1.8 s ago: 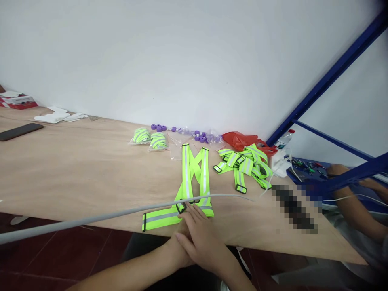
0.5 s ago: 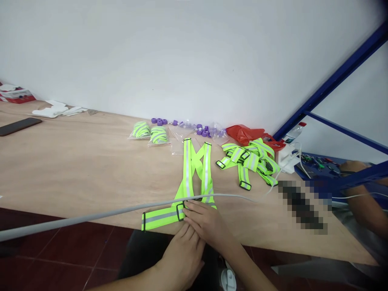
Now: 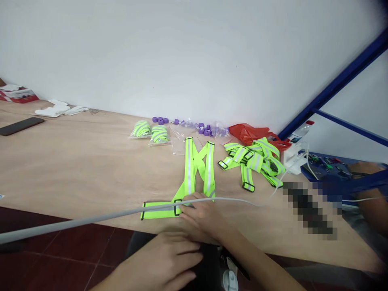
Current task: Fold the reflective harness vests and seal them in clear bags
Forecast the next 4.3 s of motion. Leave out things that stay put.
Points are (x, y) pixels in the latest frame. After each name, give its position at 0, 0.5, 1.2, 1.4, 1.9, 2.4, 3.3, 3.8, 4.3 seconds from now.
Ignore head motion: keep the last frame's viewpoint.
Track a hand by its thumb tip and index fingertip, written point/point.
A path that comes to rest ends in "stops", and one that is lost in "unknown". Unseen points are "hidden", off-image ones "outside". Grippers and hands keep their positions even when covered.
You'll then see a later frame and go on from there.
neon yellow reflective harness vest: (195, 184) (194, 178) (193, 178) (194, 177) (194, 178) (194, 178) (194, 176) (197, 174) (196, 174)
left hand: (191, 270)/(203, 252) (148, 210)/(152, 191) (142, 208)/(151, 198) (157, 203)/(153, 186) (148, 207)/(155, 200) (137, 217)/(142, 216) (164, 202)/(159, 187) (183, 204)/(179, 193) (182, 207)/(178, 196)
right hand: (181, 213)/(182, 212) (182, 206)/(184, 207) (183, 207)/(181, 208) (184, 210)/(177, 215) (185, 211)/(169, 209) (185, 211)/(171, 211) (185, 211)/(168, 208) (184, 212)/(181, 213) (182, 211)/(181, 210)

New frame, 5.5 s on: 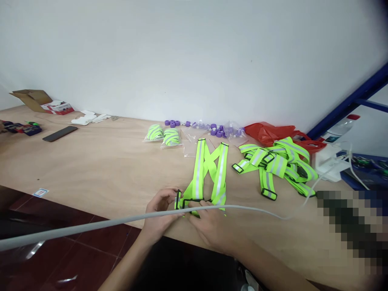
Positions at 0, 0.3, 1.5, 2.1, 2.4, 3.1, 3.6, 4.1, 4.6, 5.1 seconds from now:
neon yellow reflective harness vest: (206, 179) (208, 182) (209, 180) (209, 179) (209, 179) (212, 199) (210, 208) stops
left hand: (183, 210)/(176, 196) (200, 213)/(196, 198) (221, 228)/(218, 211) (214, 221)/(223, 198) (213, 222)/(222, 199) (192, 254)/(207, 227) (230, 208)/(233, 206) (225, 205)/(234, 200) (221, 195)/(229, 186) (185, 261)/(197, 248)
right hand: (195, 222)/(183, 214) (190, 232)/(185, 222) (184, 247)/(185, 224) (212, 227)/(206, 208) (213, 227)/(204, 206) (220, 252)/(206, 234) (224, 254)/(207, 241) (227, 257)/(208, 241) (225, 257)/(208, 242) (223, 256)/(212, 244)

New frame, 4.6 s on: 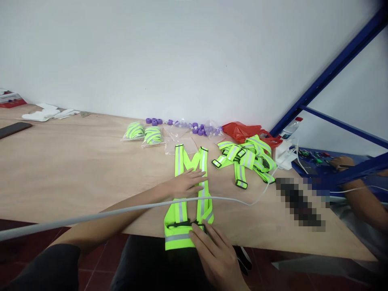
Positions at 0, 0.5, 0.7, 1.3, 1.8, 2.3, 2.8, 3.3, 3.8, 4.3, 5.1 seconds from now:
neon yellow reflective harness vest: (190, 200) (190, 199) (190, 199) (191, 196) (191, 190) (191, 190) (191, 190) (190, 189) (190, 189) (189, 202) (190, 199)
left hand: (202, 188)/(209, 179) (168, 255)/(179, 240) (168, 243)/(180, 238) (178, 225)/(182, 224) (183, 202)/(187, 202) (180, 202)/(187, 196) (180, 203)/(189, 193) (172, 204)/(193, 194) (185, 228)/(194, 205) (171, 236)/(191, 223) (184, 231)/(186, 203)
right hand: (205, 244)/(189, 233) (203, 243)/(193, 234) (205, 243)/(195, 233) (204, 228)/(196, 216) (204, 209)/(198, 206) (203, 207)/(200, 203) (204, 206)/(200, 196) (204, 203)/(200, 188) (194, 221)/(193, 194) (202, 241)/(192, 210) (196, 229)/(200, 221)

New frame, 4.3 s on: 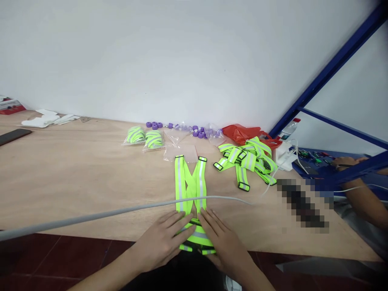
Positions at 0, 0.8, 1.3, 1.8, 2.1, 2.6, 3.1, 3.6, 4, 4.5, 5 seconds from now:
neon yellow reflective harness vest: (192, 207) (193, 204) (190, 203) (190, 201) (189, 199) (192, 197) (195, 199) (201, 204) (214, 217) (214, 218) (209, 212)
left hand: (175, 242)/(195, 228) (189, 237)/(190, 208) (187, 224)/(189, 219) (184, 207)/(185, 199) (182, 202)/(185, 197) (205, 225)/(200, 197) (207, 233)/(204, 204) (213, 241)/(212, 211) (224, 257)/(225, 227) (226, 260)/(225, 225) (222, 254)/(220, 221)
right hand: (206, 247)/(195, 214) (200, 235)/(204, 226) (195, 234)/(190, 212) (190, 219)/(192, 206) (189, 210)/(190, 196) (197, 193)/(195, 190) (196, 166)/(195, 164) (201, 164)/(204, 164) (201, 166)/(203, 164) (197, 175)/(197, 173) (191, 166)/(189, 164)

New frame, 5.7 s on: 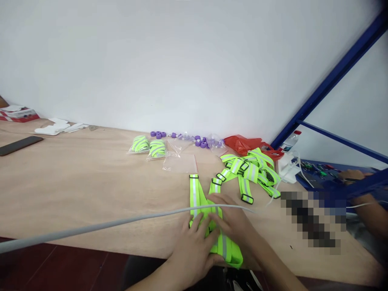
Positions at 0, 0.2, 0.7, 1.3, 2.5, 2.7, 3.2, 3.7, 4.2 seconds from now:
neon yellow reflective harness vest: (209, 223) (210, 225) (206, 220) (202, 229) (201, 214) (200, 213) (202, 212) (203, 229) (204, 216)
left hand: (224, 259)/(220, 229) (222, 257)/(220, 229) (202, 257)/(215, 226) (189, 262)/(201, 236) (194, 212)/(195, 212) (195, 211)/(198, 208) (195, 216)/(195, 220) (196, 247)/(200, 236) (205, 216)/(197, 219)
right hand: (211, 210)/(205, 197) (228, 251)/(225, 224) (206, 257)/(210, 224) (214, 258)/(205, 238) (205, 200)/(204, 209) (204, 208)/(201, 197) (212, 231)/(205, 212) (213, 247)/(205, 231) (214, 217)/(209, 206)

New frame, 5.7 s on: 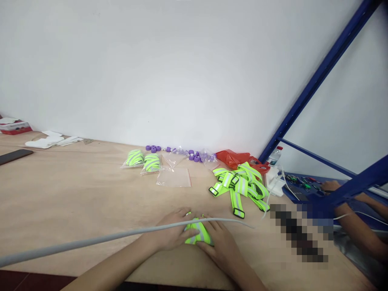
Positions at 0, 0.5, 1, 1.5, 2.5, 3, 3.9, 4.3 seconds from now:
neon yellow reflective harness vest: (198, 230) (193, 232) (192, 232) (191, 230) (190, 234) (190, 234) (187, 236) (188, 238)
left hand: (196, 232)/(197, 217) (188, 215)/(187, 212) (187, 213)/(188, 211) (189, 211)/(189, 206) (205, 219)/(212, 219) (205, 216)/(208, 219) (204, 222)/(205, 220) (210, 220)/(206, 218)
right hand: (199, 241)/(197, 219) (196, 248)/(193, 219) (196, 246)/(191, 221) (195, 247)/(191, 223) (193, 249)/(190, 225) (193, 249)/(190, 224) (190, 257)/(188, 228) (189, 260)/(188, 229)

